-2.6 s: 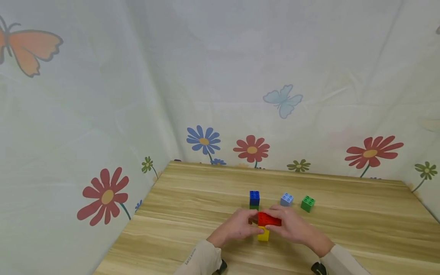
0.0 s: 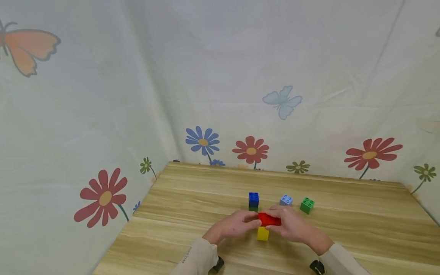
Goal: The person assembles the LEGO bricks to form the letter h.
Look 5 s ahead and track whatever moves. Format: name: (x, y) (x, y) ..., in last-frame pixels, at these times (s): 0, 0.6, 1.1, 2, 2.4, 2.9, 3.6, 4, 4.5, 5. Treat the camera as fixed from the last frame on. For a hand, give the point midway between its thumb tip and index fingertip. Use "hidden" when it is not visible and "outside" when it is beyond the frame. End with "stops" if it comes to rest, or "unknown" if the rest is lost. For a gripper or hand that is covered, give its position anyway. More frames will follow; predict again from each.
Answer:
long red brick: (269, 220) (269, 220) (269, 220) (267, 220) (264, 220) stops
dark blue and green brick stack: (254, 202) (254, 202) (254, 202) (254, 202) (254, 202) (254, 202) (254, 202) (254, 202) (259, 203) (275, 210)
right hand: (257, 217) (258, 218) (258, 218) (260, 214) (262, 202) (257, 197) (251, 195) (249, 195) (253, 198) (267, 204)

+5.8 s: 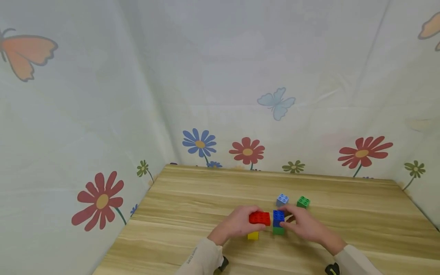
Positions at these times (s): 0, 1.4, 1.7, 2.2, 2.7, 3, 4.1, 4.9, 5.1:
yellow brick stack: (253, 234) (259, 231) stops
long red brick: (259, 218) (263, 215) stops
left hand: (260, 218) (266, 214) (267, 212) (268, 212) (270, 213) (270, 213) (270, 214) (261, 216) (260, 216)

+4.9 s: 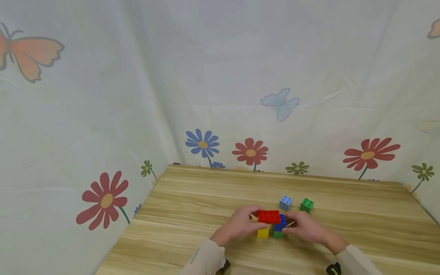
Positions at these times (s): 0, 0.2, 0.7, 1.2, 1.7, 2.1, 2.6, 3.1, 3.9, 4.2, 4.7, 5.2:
green square brick: (307, 205) (307, 205) (307, 205) (307, 205) (306, 206) (306, 206) (306, 206) (302, 207) (292, 205) (288, 205) (279, 206) (270, 208)
right hand: (273, 222) (273, 222) (288, 209) (297, 202) (299, 201) (298, 202) (298, 202) (295, 202) (285, 202) (281, 202) (272, 203) (262, 206)

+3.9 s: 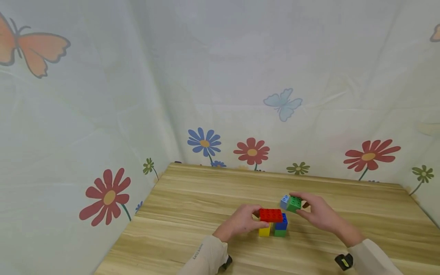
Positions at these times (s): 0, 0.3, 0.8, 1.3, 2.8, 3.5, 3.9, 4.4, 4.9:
green square brick: (294, 204) (290, 204) (281, 205) (272, 207) (267, 210) stops
right hand: (286, 201) (282, 201) (273, 202) (263, 205) (258, 208) stops

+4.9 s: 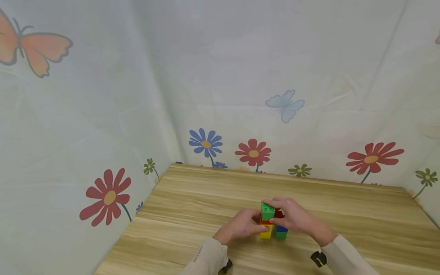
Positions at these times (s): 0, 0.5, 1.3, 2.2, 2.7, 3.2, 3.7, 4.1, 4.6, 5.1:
right hand: (259, 210) (259, 210) (259, 210) (272, 203) (283, 195) (284, 197) (282, 199) stops

